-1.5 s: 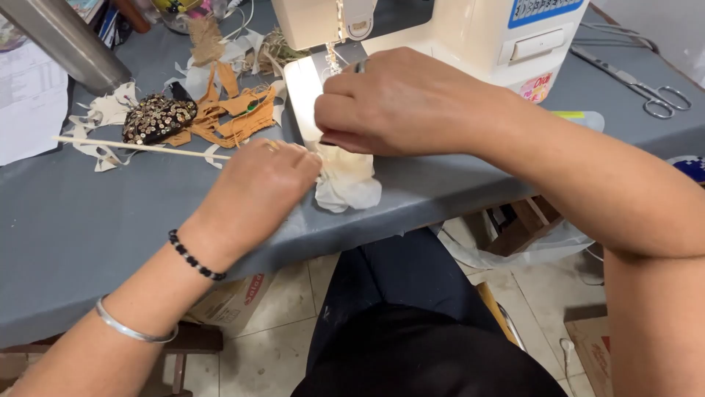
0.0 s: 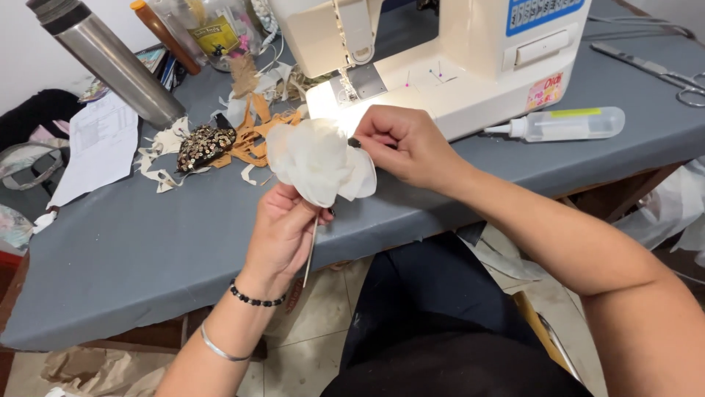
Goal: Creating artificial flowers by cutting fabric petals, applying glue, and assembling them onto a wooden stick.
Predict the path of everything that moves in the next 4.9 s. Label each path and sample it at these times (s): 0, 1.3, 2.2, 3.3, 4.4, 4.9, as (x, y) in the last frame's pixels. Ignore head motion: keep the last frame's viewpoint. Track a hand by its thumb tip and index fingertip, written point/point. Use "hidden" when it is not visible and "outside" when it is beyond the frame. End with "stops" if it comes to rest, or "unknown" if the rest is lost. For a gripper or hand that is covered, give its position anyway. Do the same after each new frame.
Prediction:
white fabric flower on wooden stick: (319, 163) (320, 167) (350, 256) (405, 264) (387, 227) (375, 199)
white sewing thread: hidden (321, 211) (342, 191) (333, 197) stops
left hand: (325, 192)/(321, 187) (284, 184)/(288, 181) (358, 274)/(353, 272) (407, 288)/(378, 234) (395, 272)/(375, 237) (354, 216)/(334, 192)
right hand: (355, 140)/(362, 147) (346, 230)/(347, 224) (400, 249)/(399, 241) (414, 278)/(428, 277) (400, 269)/(400, 262) (391, 255)/(388, 251)

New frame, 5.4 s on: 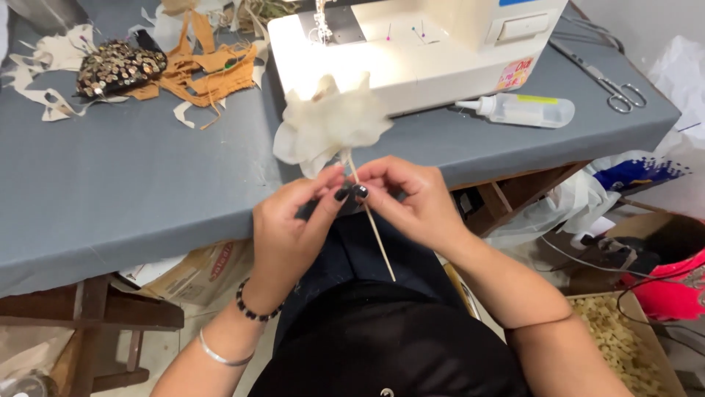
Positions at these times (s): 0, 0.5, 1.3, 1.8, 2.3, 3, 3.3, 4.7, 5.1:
white fabric flower on wooden stick: (331, 128) (243, 138) (232, 120) (223, 112) (305, 197) (275, 111) (229, 64) hidden (329, 298)
white sewing thread: (317, 134) (317, 134) (269, 101) (273, 109) (276, 116) (267, 112) (264, 111) hidden hidden
left hand: (346, 189)/(343, 168) (288, 163)/(271, 146) (256, 149)/(263, 125) (241, 153)/(246, 113) (270, 193)/(261, 198) (235, 128)/(222, 148) (231, 103)/(234, 127) unknown
right hand: (360, 189)/(354, 179) (322, 180)/(330, 149) (294, 108)/(288, 111) (297, 81)/(293, 82) (279, 94)/(276, 100) (288, 134)/(295, 125) (304, 139)/(301, 129) unknown

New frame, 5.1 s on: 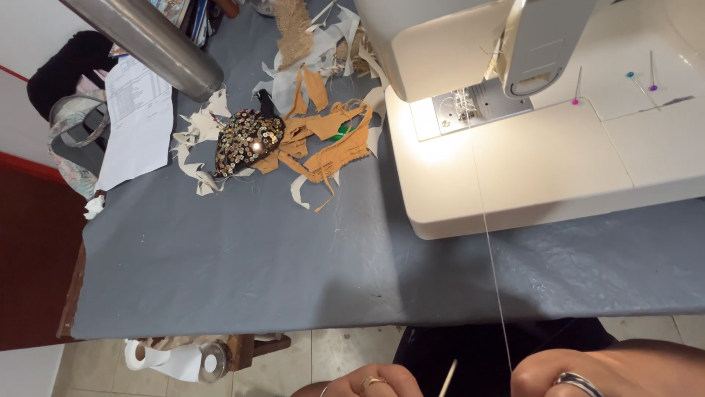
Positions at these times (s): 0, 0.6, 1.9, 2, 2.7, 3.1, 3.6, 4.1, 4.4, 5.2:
white fabric flower on wooden stick: (448, 378) (349, 311) outside outside outside outside outside outside (451, 396) (380, 349)
left hand: (253, 356)/(265, 369) (358, 329)/(329, 305) outside/(478, 381) outside/(480, 381) outside outside outside outside/(445, 374) outside/(445, 364) (334, 370)/(364, 313)

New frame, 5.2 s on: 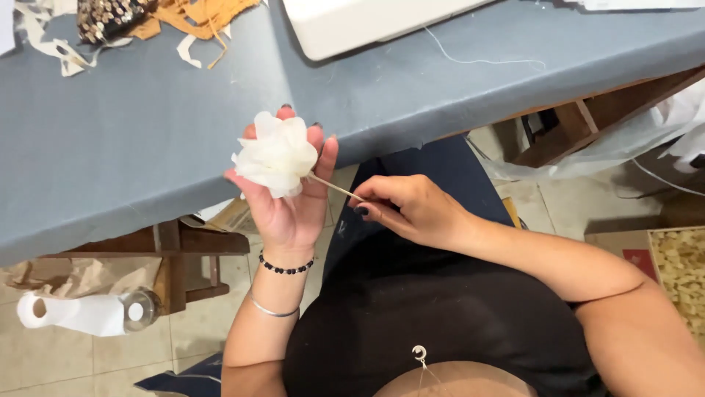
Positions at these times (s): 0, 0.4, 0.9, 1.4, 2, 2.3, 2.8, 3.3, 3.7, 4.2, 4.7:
white fabric flower on wooden stick: (275, 157) (282, 132) (328, 187) (372, 226) (361, 225) (369, 238) (377, 229) (380, 227) (379, 227) (334, 203) (355, 155)
left hand: (228, 175)/(256, 128) (285, 226)/(277, 140) (364, 204)/(354, 131) (387, 251)/(361, 196) (385, 251)/(319, 159) (386, 220)/(372, 163) (398, 224)/(369, 167) (393, 217)/(371, 172) (392, 217)/(371, 171) (380, 210)/(353, 162) (369, 214)/(345, 172)
right hand: (363, 206)/(355, 203) (377, 187)/(365, 194) (382, 206)/(371, 211) (403, 212)/(396, 197) (411, 199)/(390, 176) (420, 223)/(401, 185) (438, 199)/(415, 169) (422, 197)/(409, 182) (429, 176)/(413, 159) (383, 233)/(379, 211) (381, 207)/(380, 201)

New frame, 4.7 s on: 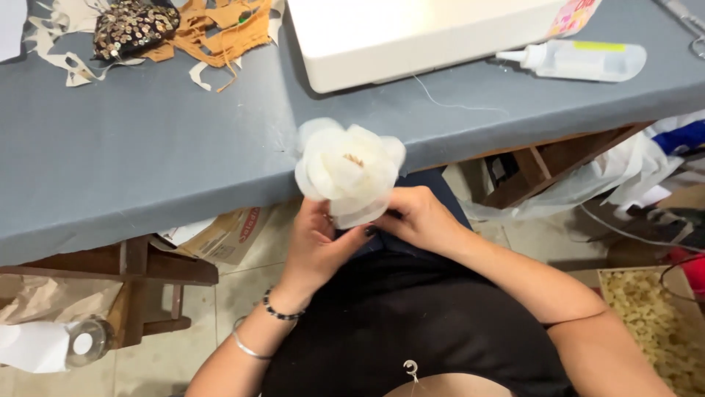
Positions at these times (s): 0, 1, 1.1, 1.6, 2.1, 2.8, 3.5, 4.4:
white fabric flower on wooden stick: (348, 171) (222, 284) (221, 279) (247, 276) (273, 254) (283, 234) (297, 225) (305, 220)
left hand: (360, 224)/(339, 185) (222, 281)/(210, 279) (216, 277)/(205, 278) (250, 270)/(248, 275) (261, 258)/(274, 257) (280, 253)/(283, 257) (297, 251)/(302, 248) (309, 248)/(308, 259)
right hand: (369, 221)/(368, 215) (329, 262)/(308, 248) (316, 262)/(298, 249) (277, 292)/(265, 271) (276, 281)/(265, 274) (298, 275)/(297, 265) (302, 267)/(305, 253) (304, 236)/(309, 231)

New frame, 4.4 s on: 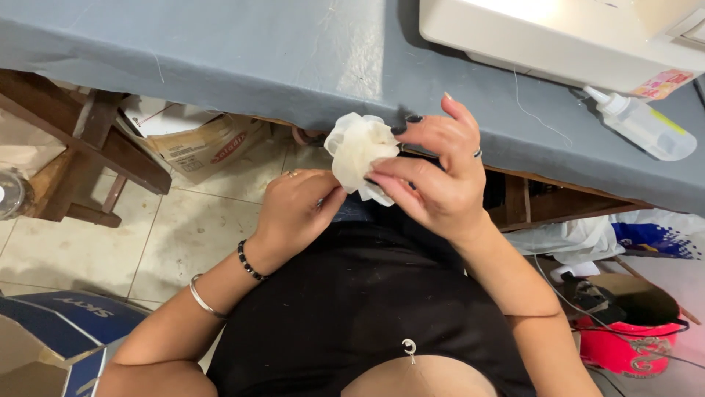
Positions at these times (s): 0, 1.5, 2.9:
white fabric flower on wooden stick: (362, 156) (286, 30) (253, 7)
left hand: (340, 187)/(333, 197) outside/(235, 9) (196, 13)/(200, 17)
right hand: (371, 169)/(379, 165) (366, 160)/(363, 150) (473, 208)/(470, 207)

